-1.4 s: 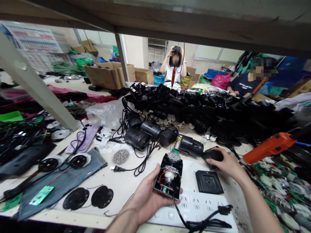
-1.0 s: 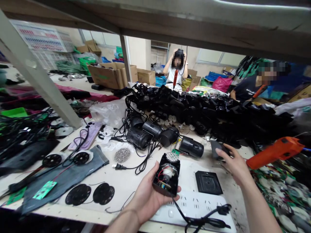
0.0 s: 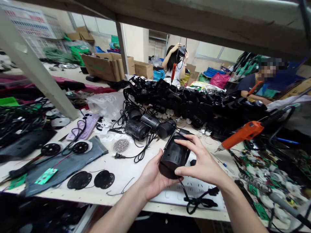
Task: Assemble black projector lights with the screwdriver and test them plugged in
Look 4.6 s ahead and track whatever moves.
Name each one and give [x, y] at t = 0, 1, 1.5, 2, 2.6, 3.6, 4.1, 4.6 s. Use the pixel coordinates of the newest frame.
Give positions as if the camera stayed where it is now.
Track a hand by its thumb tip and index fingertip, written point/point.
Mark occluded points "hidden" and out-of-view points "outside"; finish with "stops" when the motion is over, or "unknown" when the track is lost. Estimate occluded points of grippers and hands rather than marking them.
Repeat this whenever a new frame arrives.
black projector light body with cord: [170, 164] [171, 165] [171, 164] [173, 167] [172, 164] [171, 171] [171, 188] outside
black projector cover with bracket: [176, 151] [178, 153] [177, 154] [178, 157] [177, 158] [171, 182] [172, 176] [193, 221]
left hand: [163, 149]/[179, 155] [166, 147]/[182, 155] [163, 148]/[181, 155] [170, 150]/[181, 156] [174, 156]/[175, 151] unknown
right hand: [176, 171]/[175, 142] [177, 171]/[176, 144] [177, 172]/[176, 145] [178, 177]/[175, 148] [173, 186]/[170, 148] [161, 189]/[178, 155] [231, 184]/[224, 180] [236, 202]/[230, 197]

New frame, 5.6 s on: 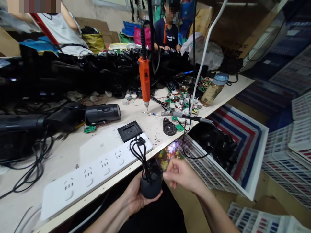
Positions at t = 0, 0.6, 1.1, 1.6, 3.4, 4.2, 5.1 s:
black projector light body with cord: [151, 181] [157, 175] [158, 176] [158, 177] [56, 174] [40, 164] [37, 170]
black projector cover with bracket: [155, 172] [164, 169] [166, 169] [164, 168] [20, 171] outside outside
left hand: [151, 170]/[155, 177] [157, 166]/[161, 170] [159, 168]/[159, 169] [158, 166]/[162, 173] [57, 165]/[51, 148] [43, 161]/[45, 142] [19, 148]/[59, 145]
right hand: [161, 175]/[167, 174] [165, 206]/[166, 204] stops

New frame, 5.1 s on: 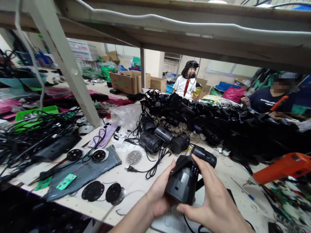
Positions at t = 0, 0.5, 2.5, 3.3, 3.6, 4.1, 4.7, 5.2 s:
black projector light body with cord: [180, 184] [183, 188] [177, 176] [179, 177] [180, 180] [183, 183] stops
black projector cover with bracket: [184, 178] [187, 181] [233, 169] [233, 174] stops
left hand: [176, 159]/[190, 173] [179, 162]/[190, 176] [171, 162]/[182, 169] [173, 161]/[183, 168] [174, 164]/[186, 169] [177, 166]/[190, 171] [184, 171]/[186, 175] [183, 171]/[187, 176]
right hand: [187, 197]/[193, 156] [190, 199]/[196, 158] [224, 165]/[247, 161] [206, 175]/[203, 179] [197, 174]/[191, 176] [197, 177]/[195, 184] [197, 182]/[198, 196] [198, 183]/[193, 192]

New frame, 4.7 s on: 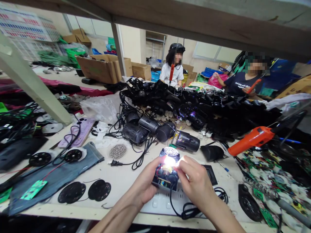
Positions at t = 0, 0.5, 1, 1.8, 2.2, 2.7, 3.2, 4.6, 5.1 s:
black projector light body with cord: [167, 171] [167, 170] [168, 170] [167, 174] [165, 176] [166, 174] [166, 173] hidden [171, 195]
white wiping tissue: [100, 129] [100, 129] [100, 129] [100, 129] [100, 129] [100, 129] [100, 129] [90, 123] [181, 175]
left hand: [168, 158]/[170, 161] [167, 158]/[170, 162] [168, 158]/[171, 159] [166, 167]/[170, 157] [161, 173]/[170, 157] [163, 171]/[173, 157] [164, 167]/[167, 160] unknown
right hand: [179, 165]/[180, 178] [180, 166]/[176, 175] [182, 168]/[176, 178] [185, 176]/[177, 188] [181, 187]/[173, 191] [182, 183]/[172, 183] [182, 179]/[173, 182] [95, 125]/[95, 124] [187, 177]/[179, 178]

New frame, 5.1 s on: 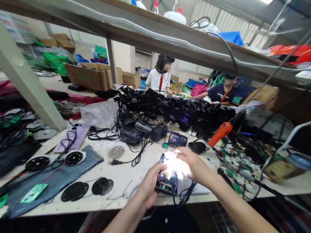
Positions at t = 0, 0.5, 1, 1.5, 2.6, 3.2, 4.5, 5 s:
black projector light body with cord: [168, 176] [178, 211] [171, 177] [162, 177] [160, 165] [160, 163] [154, 157] [156, 154]
white wiping tissue: [175, 162] [185, 190] [184, 162] [133, 149] hidden hidden hidden hidden
left hand: [166, 166]/[167, 169] [180, 195]/[176, 201] [170, 167]/[173, 171] [161, 165]/[165, 167] [160, 159]/[161, 159] [161, 158]/[162, 158] [151, 151]/[156, 150] [154, 150]/[160, 149]
right hand: [179, 162]/[173, 163] [184, 176]/[180, 181] [186, 163]/[181, 166] [139, 145]/[133, 148] [191, 146]/[198, 144] [193, 140]/[200, 140] [195, 150]/[198, 143] [193, 146]/[196, 140]

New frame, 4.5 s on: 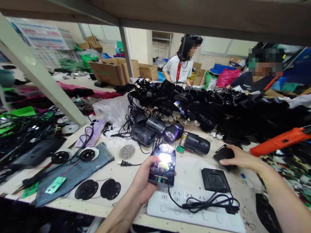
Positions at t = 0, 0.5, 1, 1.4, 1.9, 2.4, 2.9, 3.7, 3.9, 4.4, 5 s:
black projector light body with cord: [163, 166] [166, 163] [165, 163] [168, 161] [168, 162] [171, 161] [172, 163] [177, 162] [174, 164] [167, 162] [164, 160]
black projector cover with bracket: [225, 156] [221, 152] [223, 154] [222, 154] [225, 150] [200, 142] [181, 156] [205, 146] [207, 151] [201, 155] [189, 166]
left hand: [161, 158]/[167, 157] [164, 157]/[171, 157] [163, 157]/[171, 155] [162, 164]/[167, 155] [163, 166]/[167, 153] [158, 147]/[175, 151] [162, 145]/[180, 151] [168, 145]/[182, 150] [165, 147]/[179, 152] [158, 150]/[170, 151] [161, 155]/[162, 153]
right hand: [219, 157]/[224, 148] [216, 152]/[222, 143] [218, 150]/[226, 145] [218, 163]/[224, 146] [217, 153]/[227, 143] [198, 164]/[202, 129] [185, 183]/[179, 143] [205, 165]/[207, 136] [205, 168]/[208, 140] [201, 166]/[205, 144] [177, 187]/[177, 180]

